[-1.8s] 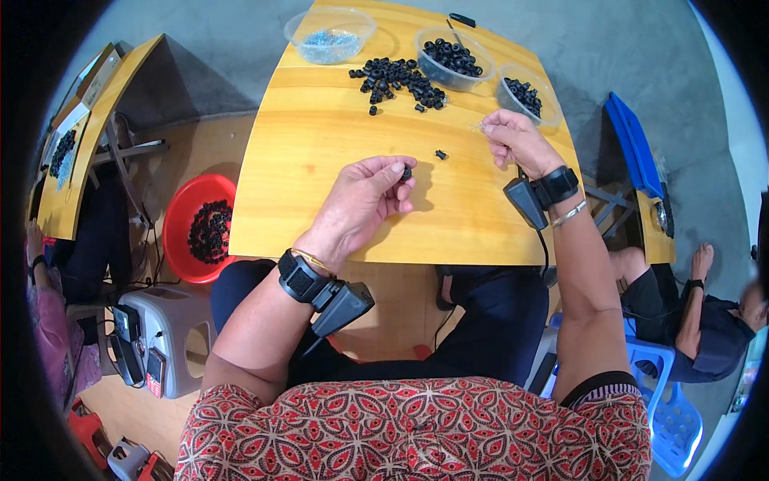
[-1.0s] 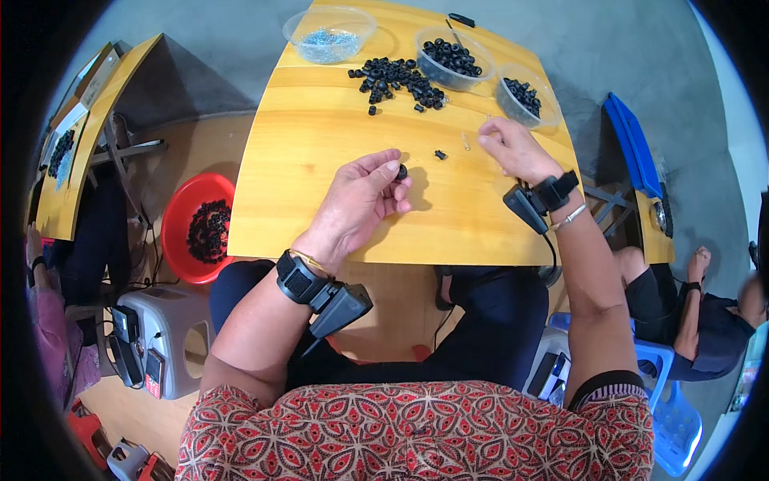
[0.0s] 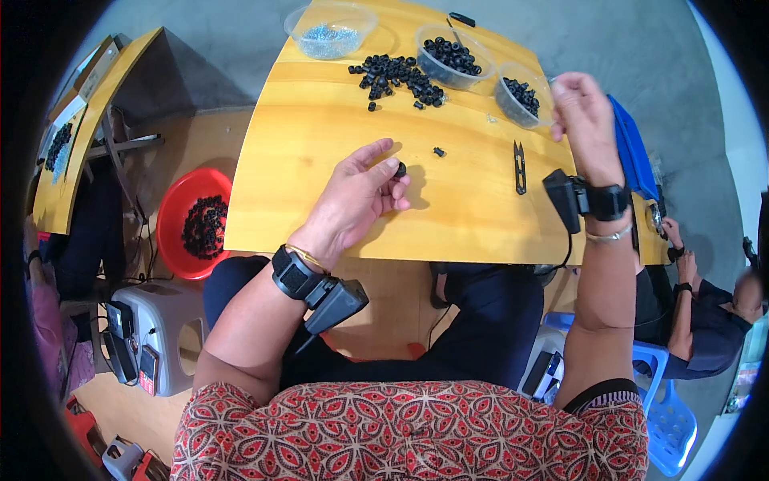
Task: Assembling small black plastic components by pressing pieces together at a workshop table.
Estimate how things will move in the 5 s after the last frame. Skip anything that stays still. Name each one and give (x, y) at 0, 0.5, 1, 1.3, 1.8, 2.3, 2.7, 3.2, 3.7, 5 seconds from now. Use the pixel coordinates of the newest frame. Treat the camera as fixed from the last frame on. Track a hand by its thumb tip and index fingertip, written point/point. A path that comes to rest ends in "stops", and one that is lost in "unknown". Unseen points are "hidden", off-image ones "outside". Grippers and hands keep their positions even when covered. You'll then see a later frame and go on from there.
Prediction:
round black plastic cap: (399, 170) (394, 167) (400, 171) (405, 174) (402, 173) (405, 174) (409, 179) (399, 168) (396, 170) (411, 185)
small metal spring: hidden hidden hidden hidden (467, 125) (462, 132) (458, 139) (450, 150) (420, 184) hidden
small black plastic insert: hidden hidden hidden hidden hidden hidden hidden hidden (450, 184) (459, 165)
left hand: (392, 160)/(393, 146) (388, 158)/(386, 144) (393, 160)/(399, 150) (399, 165)/(405, 157) (397, 162)/(406, 157) (398, 164)/(413, 169) (402, 167)/(417, 172) (390, 157)/(416, 158) (384, 159)/(405, 161) (404, 180)/(417, 175)
right hand: (555, 84)/(551, 85) (489, 155)/(491, 140) (456, 107)/(458, 94) (448, 106)/(455, 102) (466, 126)/(460, 126) (461, 111)/(462, 107) (449, 105)/(457, 103) (450, 154)/(450, 159) (430, 184)/(434, 183) (441, 170)/(439, 165)

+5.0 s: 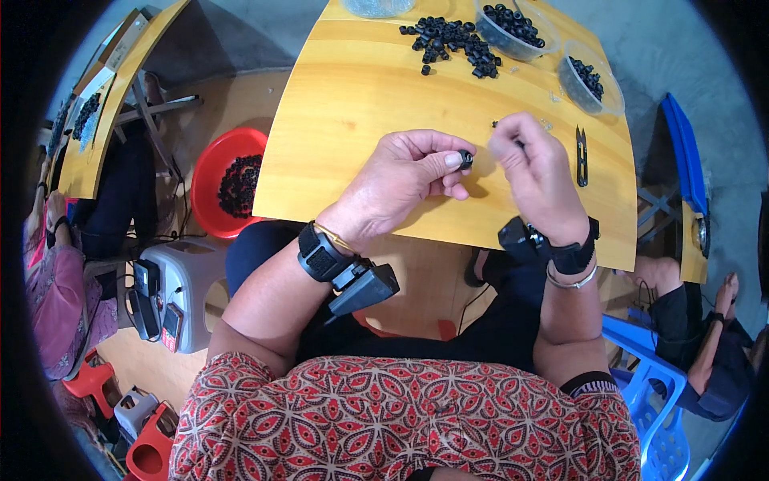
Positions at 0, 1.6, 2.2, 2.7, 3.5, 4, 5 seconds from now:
round black plastic cap: (464, 160) (460, 144) (464, 146) (465, 147) (468, 155) (470, 168) (469, 163)
small black plastic insert: (519, 144) (510, 141) (485, 153) (483, 154) (478, 161) hidden hidden
left hand: (456, 154)/(471, 149) (447, 139)/(467, 134) (452, 142)/(470, 136) (451, 143)/(468, 138) (457, 150)/(470, 144) (464, 160)/(473, 157) (458, 149)/(467, 154)
right hand: (499, 147)/(497, 142) (511, 143)/(493, 122) (485, 161)/(489, 143) (486, 158)/(491, 150) (477, 166)/(483, 159) (484, 181)/(485, 179) (494, 180)/(489, 178)

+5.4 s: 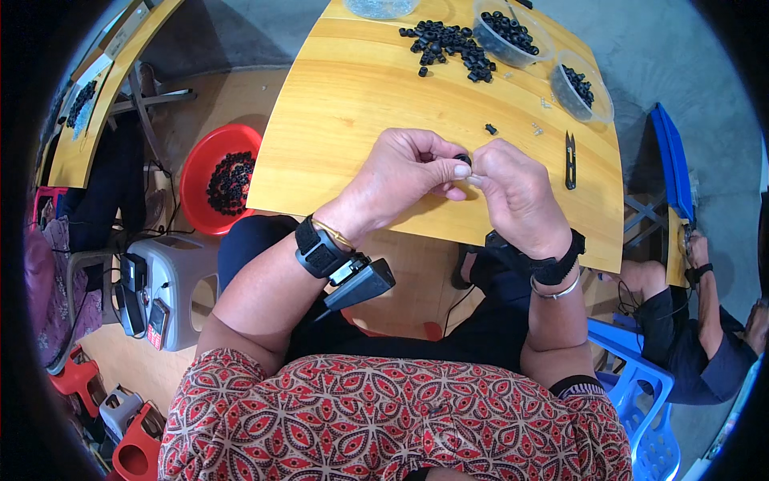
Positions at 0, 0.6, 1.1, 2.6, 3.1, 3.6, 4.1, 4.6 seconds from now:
round black plastic cap: (463, 162) (463, 152) (476, 168) (497, 195) (500, 208) (532, 164) (501, 177) (502, 186)
left hand: (462, 163)/(466, 161) (453, 148)/(461, 120) (466, 162)/(445, 106) (520, 273)/(519, 135) (528, 243)/(515, 199) (503, 142)/(502, 144) (485, 165)/(505, 170) (488, 181)/(497, 178)
right hand: (487, 178)/(483, 173) (488, 160)/(483, 133) (465, 190)/(453, 140) (476, 222)/(476, 179) (468, 229)/(474, 199) (537, 183)/(509, 150) (551, 169)/(516, 144) (516, 193)/(515, 171)

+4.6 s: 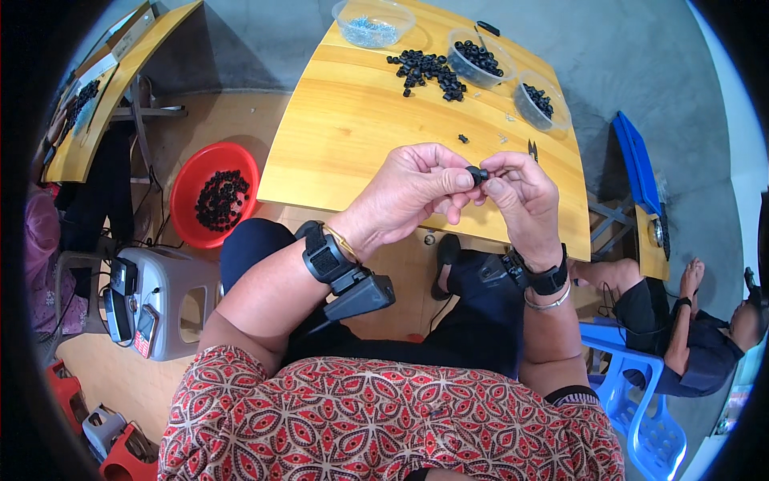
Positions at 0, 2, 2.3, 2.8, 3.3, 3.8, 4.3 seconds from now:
left hand: (463, 170)/(470, 169) (401, 144)/(417, 146) (403, 145)/(420, 148) (405, 148)/(424, 152) (408, 151)/(426, 154) (410, 152)/(428, 156) (405, 173)/(367, 99)
right hand: (486, 181)/(484, 164) (470, 50)/(478, 41) (465, 57)/(466, 64) (461, 57)/(464, 67) (465, 56)/(473, 68) (476, 56)/(483, 64) (397, 82)/(398, 94)

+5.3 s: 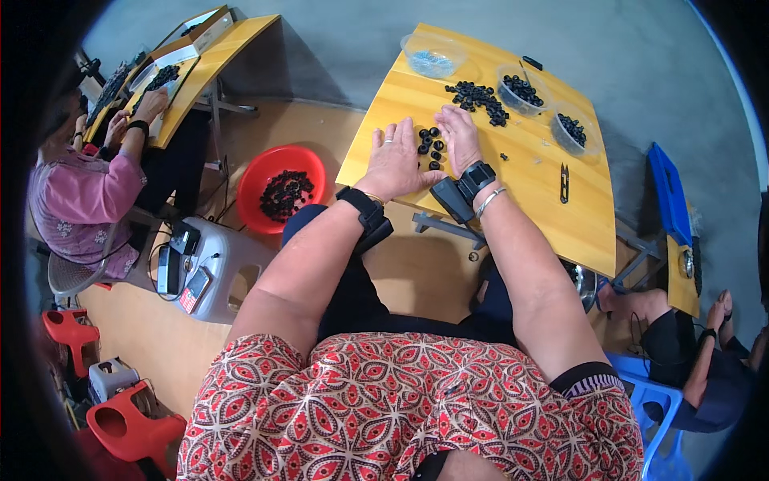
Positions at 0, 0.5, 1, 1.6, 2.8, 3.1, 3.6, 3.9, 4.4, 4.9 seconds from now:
pile of small black plastic parts: (478, 100) (478, 100) (478, 100) (489, 94) (486, 124) stops
handful of round black caps: (430, 147) (426, 145) (423, 143) (433, 121) stops
clear bowl of blue and silver parts: (434, 55) (434, 55) (434, 55) (434, 55) (434, 55) (434, 55) (434, 55) (434, 55) (452, 70) (455, 72)
left hand: (440, 175)/(405, 117) (441, 175)/(412, 119) (437, 169)/(416, 115) (437, 157)/(418, 109) unknown
right hand: (444, 109)/(442, 107) (422, 116)/(432, 113) (423, 113)/(419, 114) (438, 98)/(439, 84) (467, 109)/(468, 96) (466, 98)/(467, 85) (460, 107)/(457, 94) (441, 74)/(440, 68) (457, 98)/(464, 99) (529, 187)/(530, 192)

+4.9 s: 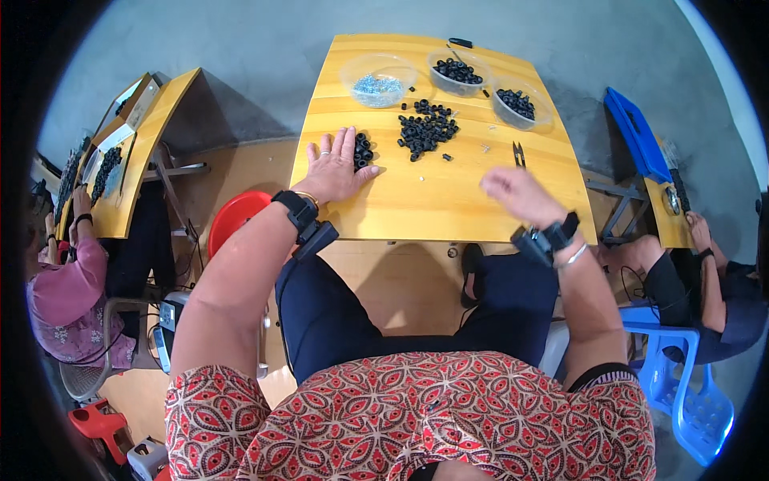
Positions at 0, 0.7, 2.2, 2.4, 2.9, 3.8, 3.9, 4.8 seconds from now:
round black plastic cap: hidden hidden hidden hidden hidden (398, 155) (405, 154) (362, 162)
left hand: (374, 169)/(348, 128) (376, 181)/(338, 128) (434, 198)/(432, 196) (374, 173)/(371, 174) (370, 169)/(363, 160) (364, 157)/(362, 143) (346, 151)/(339, 139) (361, 166)/(367, 155)
right hand: (484, 182)/(487, 186) (474, 222)/(474, 211) (482, 229)/(482, 222) (482, 227)/(485, 222) (397, 158)/(391, 149) (402, 148)/(399, 154) (410, 147)/(406, 155) (431, 139)/(426, 145)

